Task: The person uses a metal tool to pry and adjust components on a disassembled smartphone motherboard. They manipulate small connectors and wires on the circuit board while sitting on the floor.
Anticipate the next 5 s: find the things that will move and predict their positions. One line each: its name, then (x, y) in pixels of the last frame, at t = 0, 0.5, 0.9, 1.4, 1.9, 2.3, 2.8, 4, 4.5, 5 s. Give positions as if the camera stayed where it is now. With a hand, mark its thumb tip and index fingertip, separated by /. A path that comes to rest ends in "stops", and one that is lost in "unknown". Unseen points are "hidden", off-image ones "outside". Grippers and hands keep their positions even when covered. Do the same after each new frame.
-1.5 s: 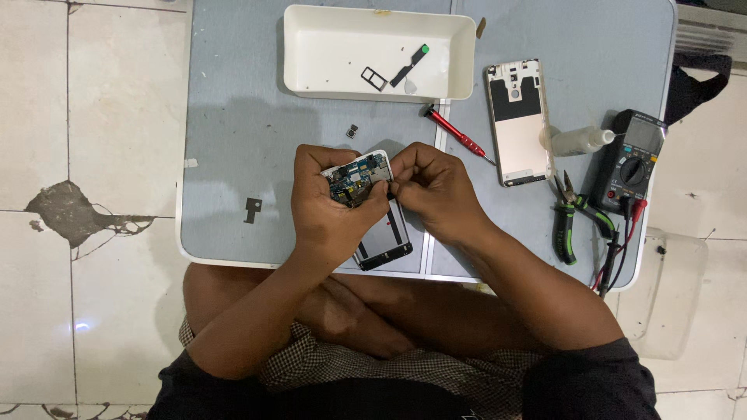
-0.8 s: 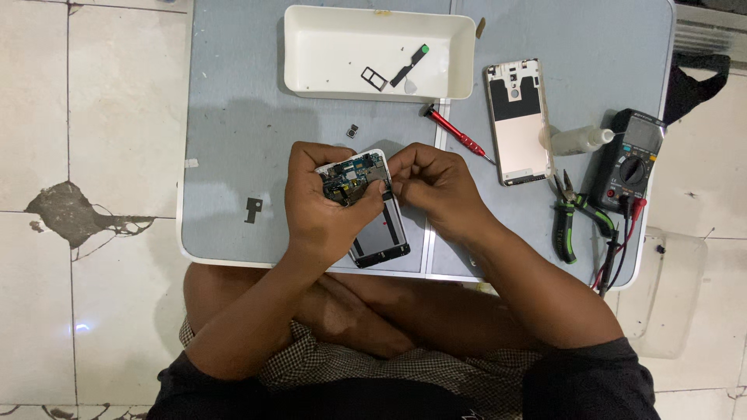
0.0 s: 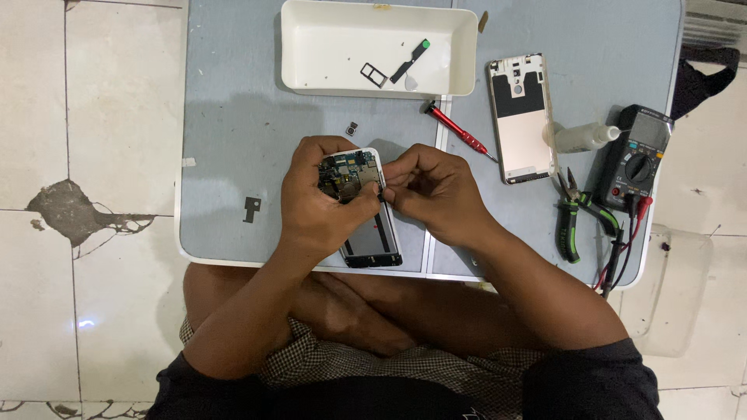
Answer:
left hand: (370, 183)/(348, 150) (365, 185)/(350, 155) (368, 188)/(351, 162) (370, 187)/(350, 159) (342, 162)/(336, 140) (340, 161)/(336, 137) (332, 173)/(339, 115) (347, 185)/(344, 146) stops
right hand: (380, 192)/(380, 175) (380, 199)/(381, 181) (383, 200)/(384, 185) (386, 198)/(386, 182) (386, 188)/(386, 170) (375, 189)/(369, 177) (389, 179)/(390, 131) (398, 171)/(391, 149) (405, 190)/(393, 173) (398, 188)/(393, 180)

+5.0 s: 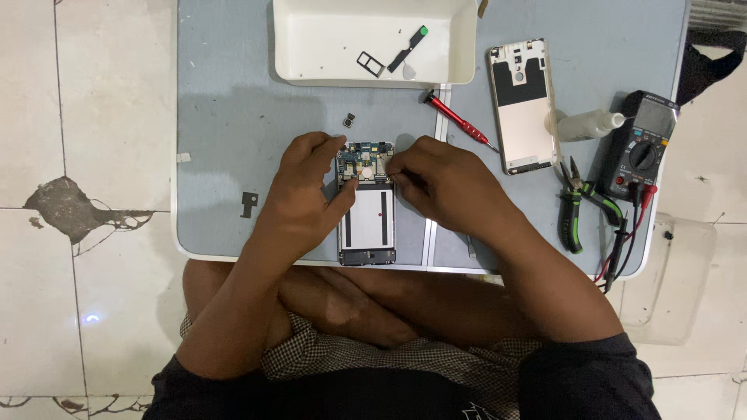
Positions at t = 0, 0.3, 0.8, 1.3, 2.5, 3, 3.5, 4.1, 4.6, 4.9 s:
left hand: (350, 178)/(343, 139) (351, 178)/(344, 139) (399, 195)/(387, 195) (397, 191)/(388, 191) (395, 189)/(388, 188) (395, 187)/(389, 186) (389, 185)/(383, 170) (354, 261)/(359, 147) (377, 251)/(361, 148) (371, 219)/(354, 144)
right hand: (398, 180)/(393, 172) (401, 177)/(398, 170) (402, 182)/(396, 177) (403, 182)/(398, 173) (400, 182)/(400, 178) (401, 179)/(398, 173) (404, 178)/(398, 175) (397, 200)/(405, 161) (351, 269)/(395, 186) (361, 266)/(395, 190)

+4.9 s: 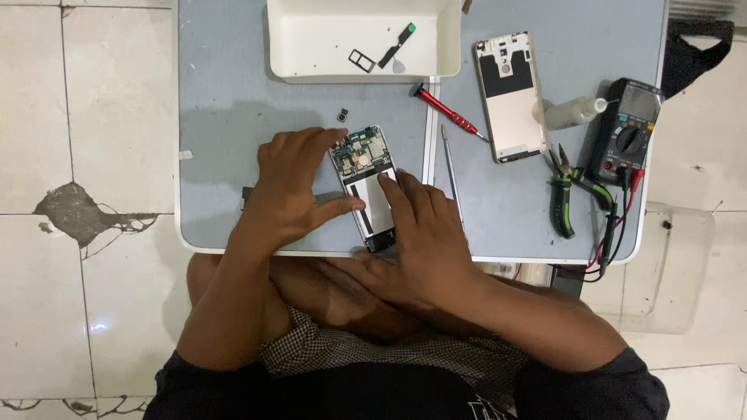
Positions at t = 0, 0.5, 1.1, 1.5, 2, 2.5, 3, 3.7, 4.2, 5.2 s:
disassembled smartphone with exposed motherboard: (368, 189) (363, 191) (377, 184) (386, 181) stops
thin metal pry tool: (454, 187) (454, 187) (454, 187) (451, 185) (488, 176) (419, 162) (385, 157) (393, 153) stops
left hand: (364, 207)/(345, 134) (344, 204)/(319, 142) (345, 223)/(335, 158) (337, 172)/(345, 162) (336, 172)/(348, 158) (335, 174)/(346, 161) (344, 164)/(347, 155) (349, 156)/(349, 156) (347, 153)/(348, 151) (355, 163)/(353, 162)
right hand: (355, 252)/(384, 176) (393, 246)/(374, 165) (432, 219)/(379, 156) (455, 214)/(472, 194) (499, 212)/(502, 194) (413, 167)/(412, 156) (362, 164)/(366, 159) (367, 161)/(369, 158) (366, 163)/(366, 159) (372, 164)/(376, 158)

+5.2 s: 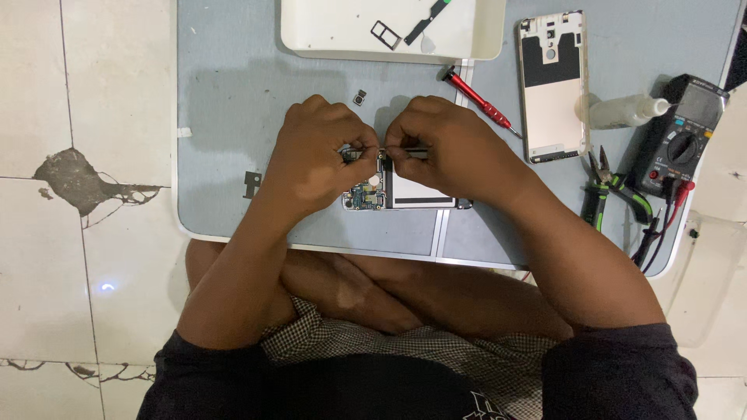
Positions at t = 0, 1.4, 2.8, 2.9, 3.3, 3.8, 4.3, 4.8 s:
left hand: (374, 154)/(372, 154) (372, 146)/(371, 135) (364, 144)/(366, 141) (354, 137)/(357, 136) (349, 131)/(354, 113) (366, 160)/(370, 148) (371, 158)/(376, 154) (373, 158)/(379, 157)

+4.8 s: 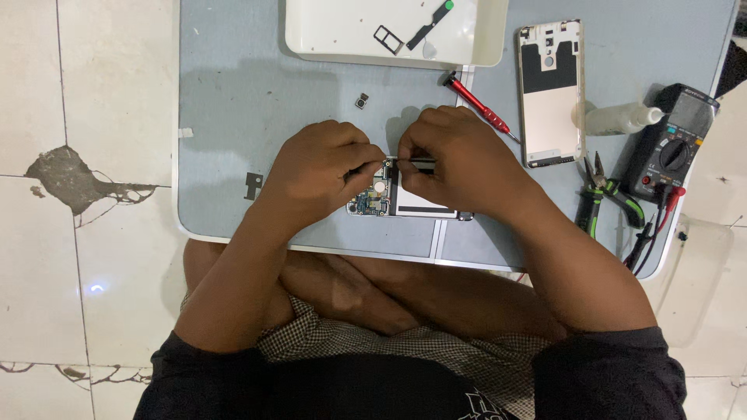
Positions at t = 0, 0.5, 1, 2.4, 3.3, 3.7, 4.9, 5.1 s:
left hand: (376, 160)/(382, 160) (356, 146)/(353, 161) (372, 153)/(381, 151) (379, 154)/(377, 149) (368, 220)/(371, 163) (372, 222)/(373, 165) (363, 223)/(368, 165) (361, 223)/(369, 164)

